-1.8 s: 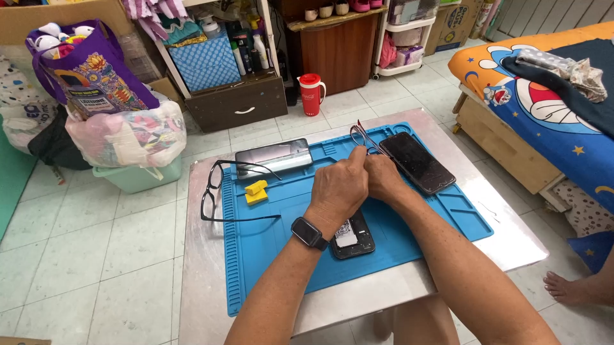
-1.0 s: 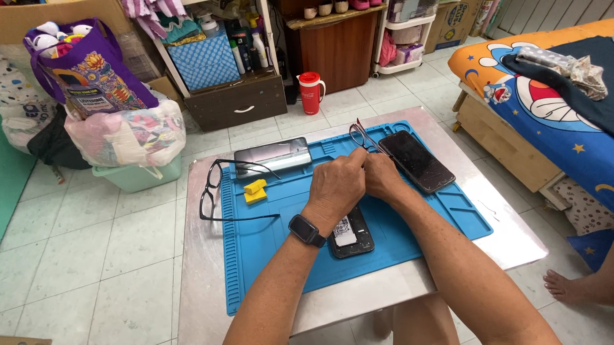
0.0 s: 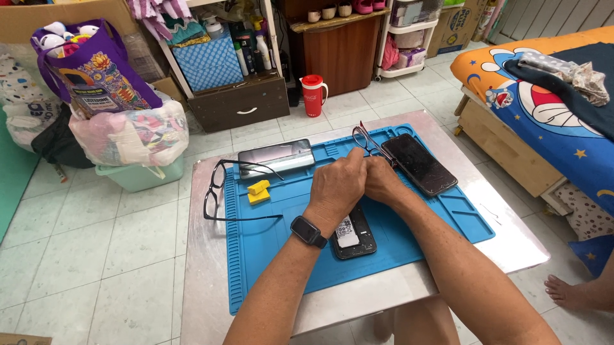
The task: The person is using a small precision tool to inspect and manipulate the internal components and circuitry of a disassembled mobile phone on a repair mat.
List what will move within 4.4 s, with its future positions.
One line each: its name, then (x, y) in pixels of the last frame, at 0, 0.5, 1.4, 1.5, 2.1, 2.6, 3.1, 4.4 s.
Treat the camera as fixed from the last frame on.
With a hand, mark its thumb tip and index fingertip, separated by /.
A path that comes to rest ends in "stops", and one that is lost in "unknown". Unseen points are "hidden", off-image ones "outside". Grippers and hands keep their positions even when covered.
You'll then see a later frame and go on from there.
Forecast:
small precision screwdriver: hidden hidden (333, 175) (317, 177) hidden hidden hidden hidden
left hand: (357, 159)/(358, 166) (352, 162)/(358, 155) (326, 153)/(331, 142) (307, 155)/(307, 162) (316, 173)/(323, 161) (318, 173)/(323, 165) (319, 173)/(324, 166) (327, 170)/(321, 163)
right hand: (344, 165)/(362, 182) (359, 155)/(355, 170) (357, 168)/(343, 165) (355, 169)/(340, 167) (340, 179)/(331, 178) (340, 179)/(332, 179) (337, 177)/(335, 182) (336, 177)/(337, 185)

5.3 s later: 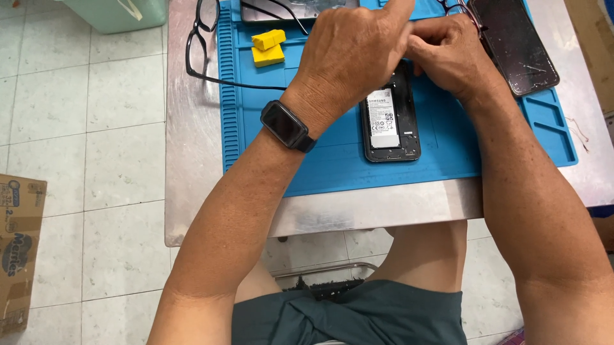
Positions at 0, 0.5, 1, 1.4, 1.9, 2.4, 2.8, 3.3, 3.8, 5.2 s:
left hand: (408, 22)/(399, 16) (392, 28)/(388, 9) (386, 31)/(400, 12) (392, 29)/(402, 4) (400, 31)/(397, 15) (395, 32)/(390, 36) (390, 33)/(392, 31) (391, 30)/(392, 33) (390, 30)/(390, 36) (386, 39)/(408, 11)
right hand: (402, 41)/(399, 62) (391, 39)/(385, 52) (393, 39)/(387, 53) (397, 39)/(391, 53) (397, 37)/(398, 46) (390, 38)/(384, 40) (390, 38)/(381, 42) (389, 36)/(381, 39) (391, 39)/(384, 41) (393, 42)/(397, 63)

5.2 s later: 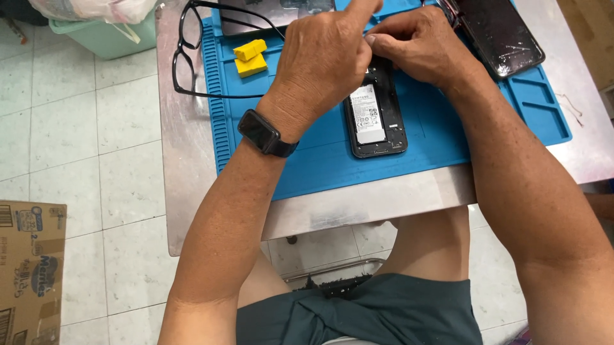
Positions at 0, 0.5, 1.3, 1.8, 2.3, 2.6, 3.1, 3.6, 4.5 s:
left hand: (359, 35)/(375, 6) (363, 19)/(357, 13) (356, 21)/(365, 9) (357, 21)/(358, 19) (349, 34)/(360, 18) (372, 28)/(360, 12) (352, 31)/(363, 13) (363, 29)/(365, 12) (367, 10)/(354, 21)
right hand: (368, 38)/(376, 58) (367, 39)/(375, 60) (369, 40)/(363, 51) (370, 40)/(365, 53) (367, 39)/(375, 60) (364, 35)/(386, 60) (366, 38)/(367, 53) (366, 37)/(362, 49) (368, 36)/(374, 57)

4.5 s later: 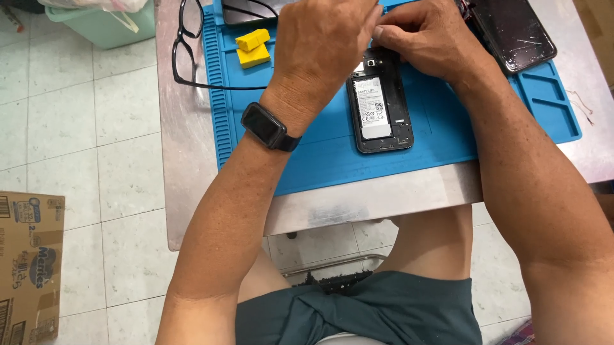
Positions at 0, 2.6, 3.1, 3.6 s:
right hand: (376, 28)/(381, 49) (369, 31)/(372, 48) (375, 30)/(371, 41) (374, 28)/(380, 49)

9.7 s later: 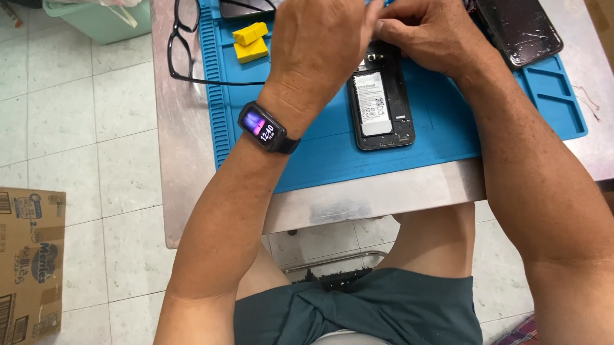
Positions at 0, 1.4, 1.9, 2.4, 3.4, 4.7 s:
left hand: outside (389, 22)/outside (362, 17)/outside (366, 24)/(379, 9) outside/(344, 2) outside
right hand: (373, 23)/(369, 33) (379, 30)/(371, 22) (375, 22)/(367, 25) (377, 25)/(371, 29) (375, 26)/(382, 47) (374, 25)/(372, 41)

